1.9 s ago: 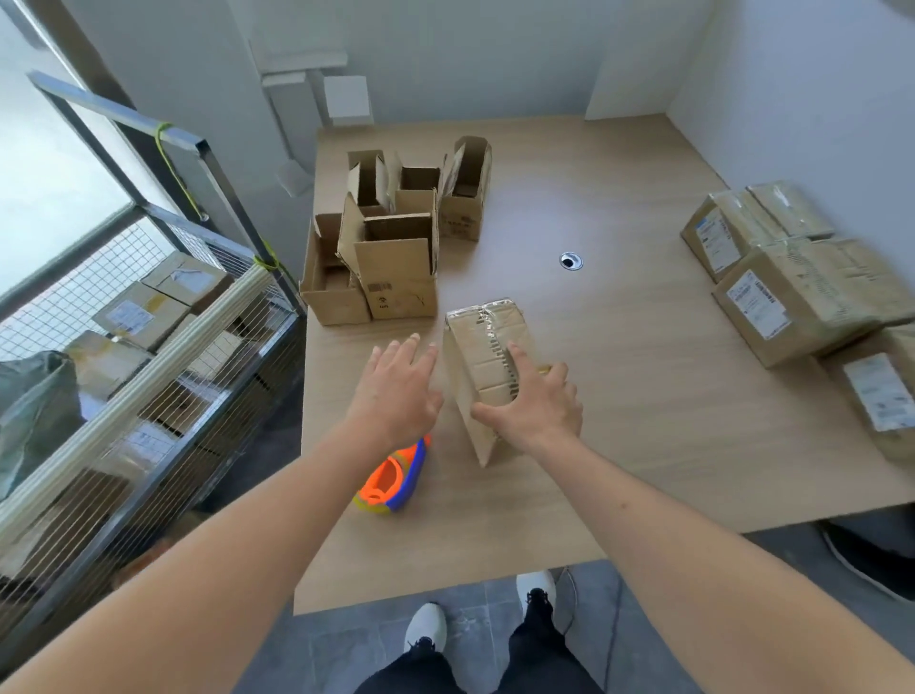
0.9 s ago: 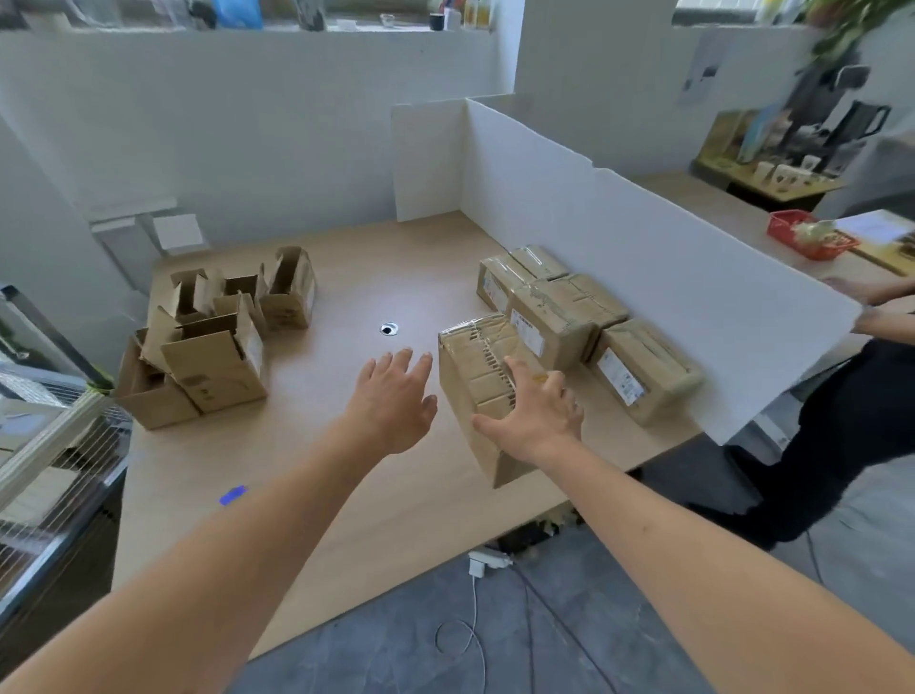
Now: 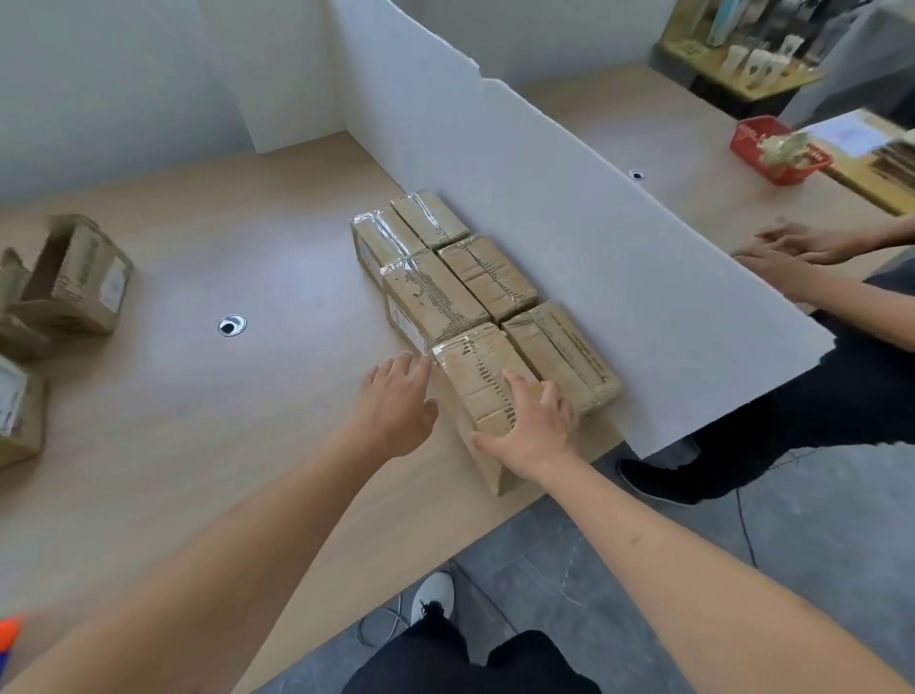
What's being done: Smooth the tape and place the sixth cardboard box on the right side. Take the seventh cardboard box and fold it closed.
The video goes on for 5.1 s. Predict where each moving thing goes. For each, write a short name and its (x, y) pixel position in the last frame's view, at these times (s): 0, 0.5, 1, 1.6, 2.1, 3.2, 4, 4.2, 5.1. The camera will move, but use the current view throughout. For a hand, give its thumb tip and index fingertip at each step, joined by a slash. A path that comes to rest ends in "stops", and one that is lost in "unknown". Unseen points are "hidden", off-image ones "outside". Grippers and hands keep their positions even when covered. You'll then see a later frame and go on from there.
taped cardboard box: (486, 396) (494, 382) (505, 378) (393, 433) stops
small cardboard box with striped flaps: (17, 412) (17, 412) (17, 412) (17, 412) (17, 412) outside (86, 486) (114, 495) (74, 530)
left hand: (434, 401)/(423, 358) (454, 392)/(435, 353) (445, 397)/(419, 361) (180, 440)/(112, 388) outside outside outside outside/(16, 513) (30, 565)/outside
right hand: (468, 434)/(508, 374) (487, 422)/(518, 370) (469, 403)/(477, 359) (217, 424)/(210, 349) outside outside (40, 503)/(38, 507) (80, 499)/(76, 504) (28, 536)/(57, 498)

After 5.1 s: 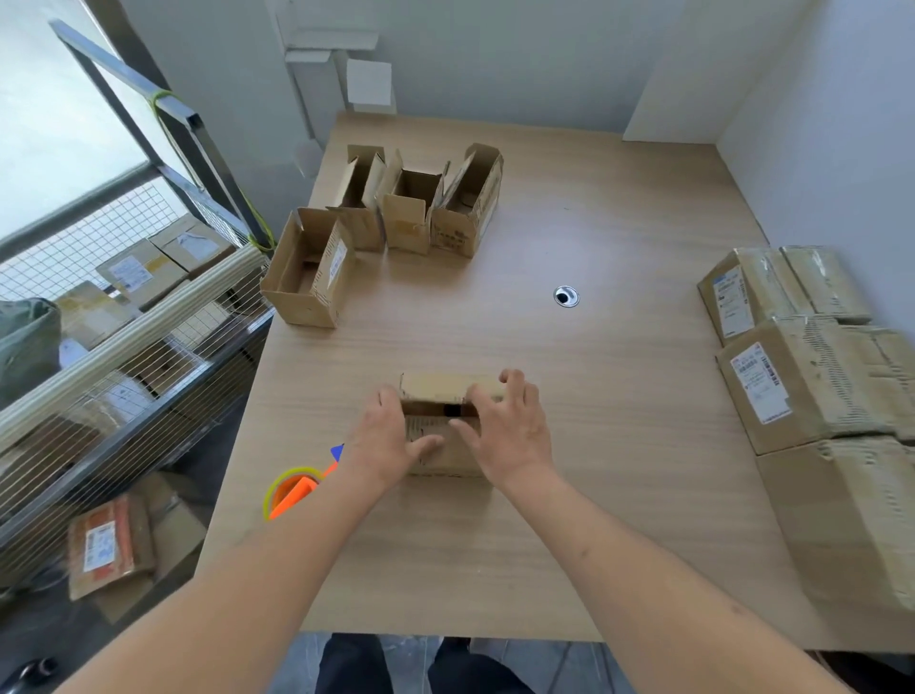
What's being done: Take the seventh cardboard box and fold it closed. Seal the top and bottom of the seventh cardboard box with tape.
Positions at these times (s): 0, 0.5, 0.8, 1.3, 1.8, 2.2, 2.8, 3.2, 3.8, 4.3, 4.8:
small cardboard box with striped flaps: (448, 422) (433, 422) (425, 430) (371, 471) (377, 470) stops
blue and orange tape dispenser: (303, 486) (323, 478) (317, 485) (325, 428) (357, 461) (360, 463) stops
left hand: (442, 442)/(398, 411) (357, 501)/(327, 459) (329, 516)/(313, 444) (311, 467)/(295, 380) (325, 495)/(362, 403) (325, 493)/(372, 408) (332, 497)/(374, 422) (356, 497)/(365, 420) (350, 493)/(363, 413) (354, 496)/(372, 414) (354, 497)/(374, 417)
right hand: (455, 421)/(474, 400) (441, 433)/(451, 409) (445, 441)/(444, 418) (385, 483)/(391, 452) (437, 451)/(413, 431) (427, 461)/(410, 449) (424, 466)/(416, 458) (425, 460)/(414, 463) (456, 456)/(457, 461) (454, 454)/(457, 457) (439, 458)/(441, 464)

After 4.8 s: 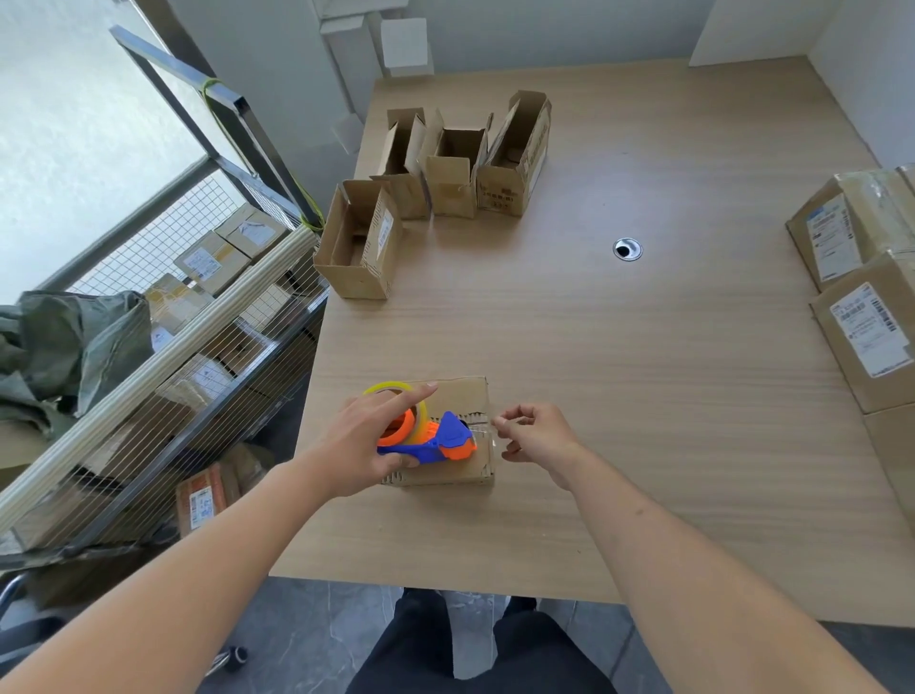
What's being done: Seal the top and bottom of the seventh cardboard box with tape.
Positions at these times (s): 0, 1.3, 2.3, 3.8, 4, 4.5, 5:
small cardboard box with striped flaps: (440, 432) (437, 436) (462, 432) (464, 429) (470, 420) (413, 398) (431, 408)
blue and orange tape dispenser: (422, 431) (362, 431) (358, 439) (331, 459) (332, 427) (318, 406) (302, 419)
left hand: (415, 459)/(429, 380) (364, 412)/(406, 399) (358, 419)/(386, 404) (342, 442)/(369, 429) (335, 418)/(357, 387) (309, 415)/(329, 364) (289, 430)/(321, 376)
right hand: (497, 421)/(499, 427) (472, 401)/(474, 372) (436, 421)/(467, 380) (417, 431)/(465, 373) (425, 438)/(451, 369) (419, 435)/(393, 387) (373, 384)/(366, 379)

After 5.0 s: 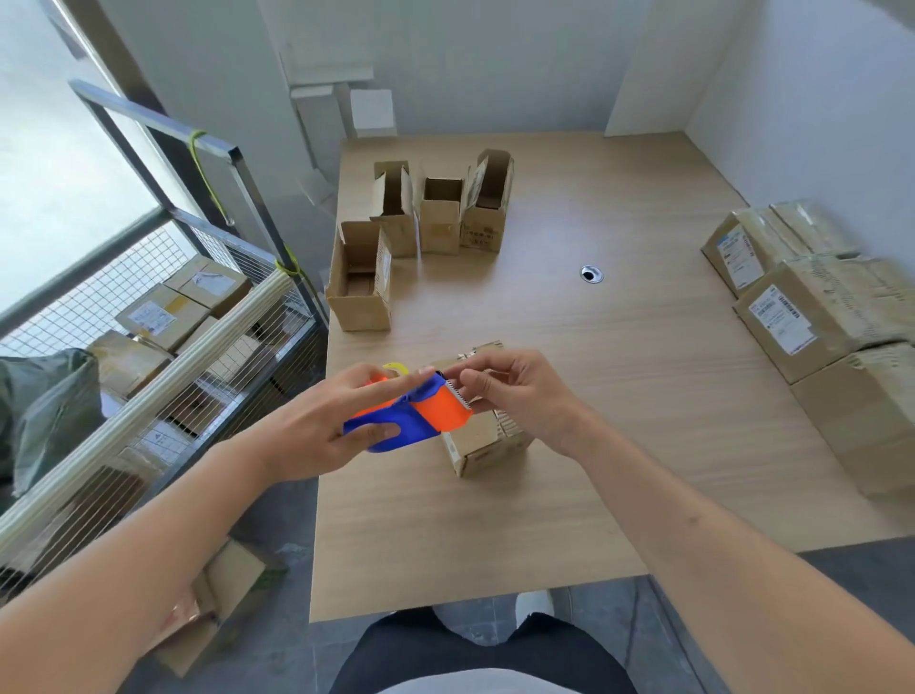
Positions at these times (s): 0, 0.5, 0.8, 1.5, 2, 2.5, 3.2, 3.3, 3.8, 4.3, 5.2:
small cardboard box with striped flaps: (483, 418) (483, 418) (483, 418) (483, 418) (481, 396) (479, 394) (476, 393) (476, 392) (482, 394) (470, 392) (460, 385)
blue and orange tape dispenser: (407, 411) (458, 452) (419, 489) (427, 477) (430, 473) (424, 480) (399, 491) (394, 489) (376, 438) (366, 419) (360, 423)
left hand: (393, 424)/(425, 368) (449, 443)/(480, 393) (417, 477)/(442, 435) (425, 460)/(449, 424) (427, 455)/(451, 420) (415, 470)/(437, 431) (404, 459)/(413, 432) (394, 459)/(404, 431) (366, 431)/(372, 386) (358, 413)/(368, 365) (351, 426)/(365, 378)
right hand: (463, 375)/(451, 373) (509, 410)/(509, 408) (563, 412)/(564, 414) (540, 407)/(539, 389) (517, 433)/(520, 409) (477, 448)/(460, 404) (457, 454)/(453, 410) (458, 461)/(458, 415) (500, 444)/(462, 382) (455, 407)/(465, 388) (495, 417)/(446, 385)

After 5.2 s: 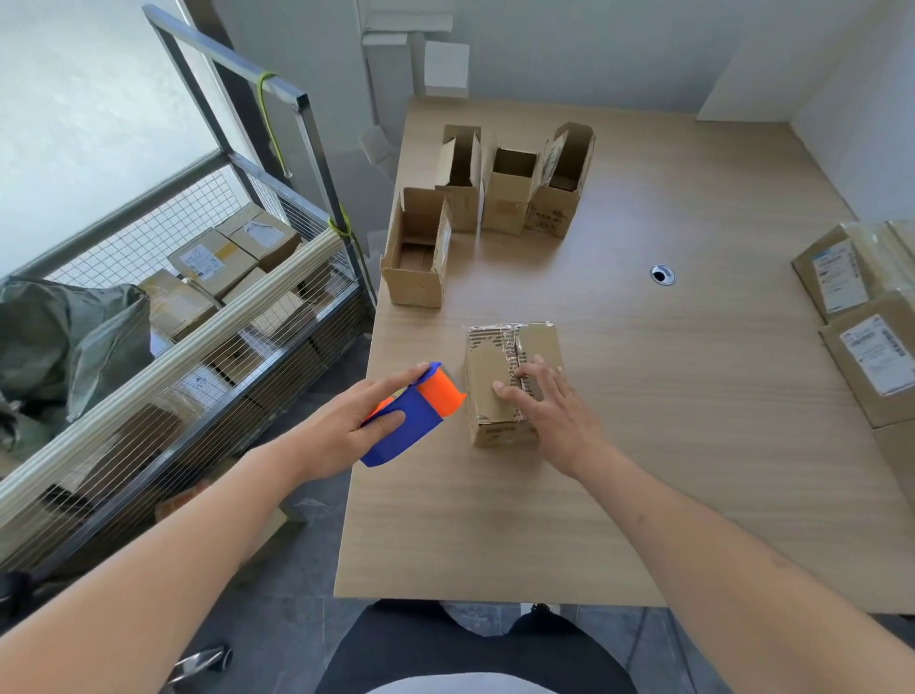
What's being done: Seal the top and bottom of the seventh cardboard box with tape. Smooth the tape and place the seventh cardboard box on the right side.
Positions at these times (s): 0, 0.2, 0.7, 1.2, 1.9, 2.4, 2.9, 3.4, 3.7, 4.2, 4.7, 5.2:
blue and orange tape dispenser: (412, 414) (418, 417) (455, 422) (476, 418) (454, 426) (427, 436) (430, 423) (431, 424) (438, 427) (445, 446) (419, 445) (412, 454)
left hand: (402, 415)/(423, 366) (405, 425)/(433, 371) (446, 418)/(484, 374) (471, 413)/(507, 368) (459, 409)/(502, 377) (435, 422)/(472, 394) (446, 405)/(485, 384) (451, 407)/(487, 383) (457, 409)/(493, 381) (454, 432)/(476, 395) (429, 430)/(454, 396) (423, 428)/(441, 399)
right hand: (547, 421)/(500, 380) (509, 415)/(492, 390) (507, 389)/(494, 401) (535, 379)/(516, 400) (558, 395)/(556, 396) (581, 414)/(579, 411) (572, 407)/(579, 396) (564, 424)/(561, 413) (561, 419)/(548, 391) (517, 410)/(509, 369) (512, 412)/(504, 372) (485, 421)/(497, 378)

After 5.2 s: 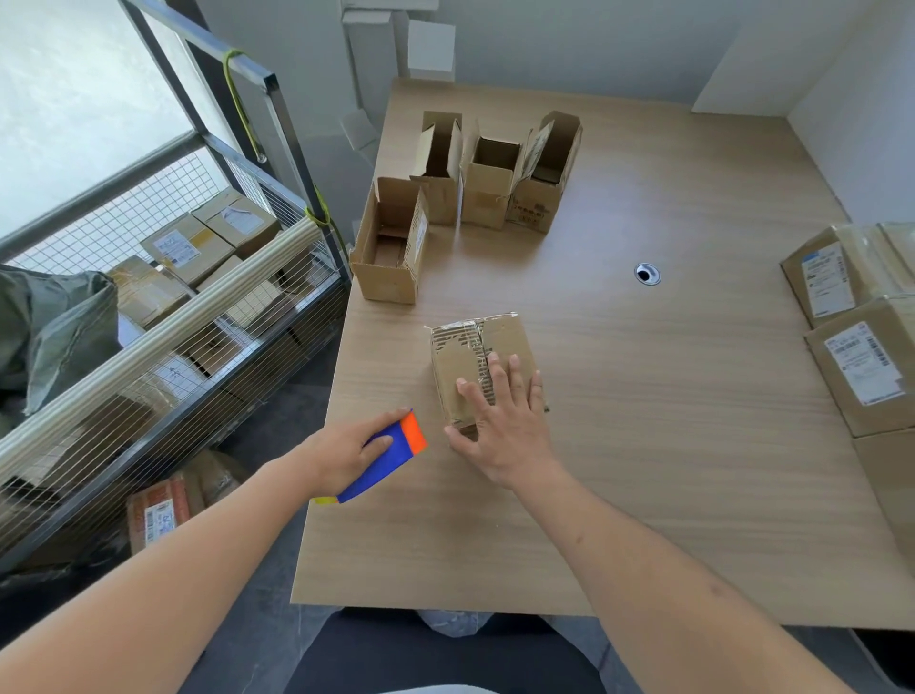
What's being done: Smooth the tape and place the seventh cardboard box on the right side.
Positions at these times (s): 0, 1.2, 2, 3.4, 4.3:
small cardboard box with striped flaps: (485, 376) (518, 406) (529, 414) (578, 431) (579, 415)
left hand: (385, 433)/(405, 403) (488, 466)/(485, 446) (476, 473)/(502, 445) (545, 471)/(550, 416) (582, 486)/(552, 410)
right hand: (449, 427)/(465, 381) (503, 465)/(501, 410) (574, 455)/(572, 427) (624, 441)/(580, 389) (580, 487)/(572, 427)

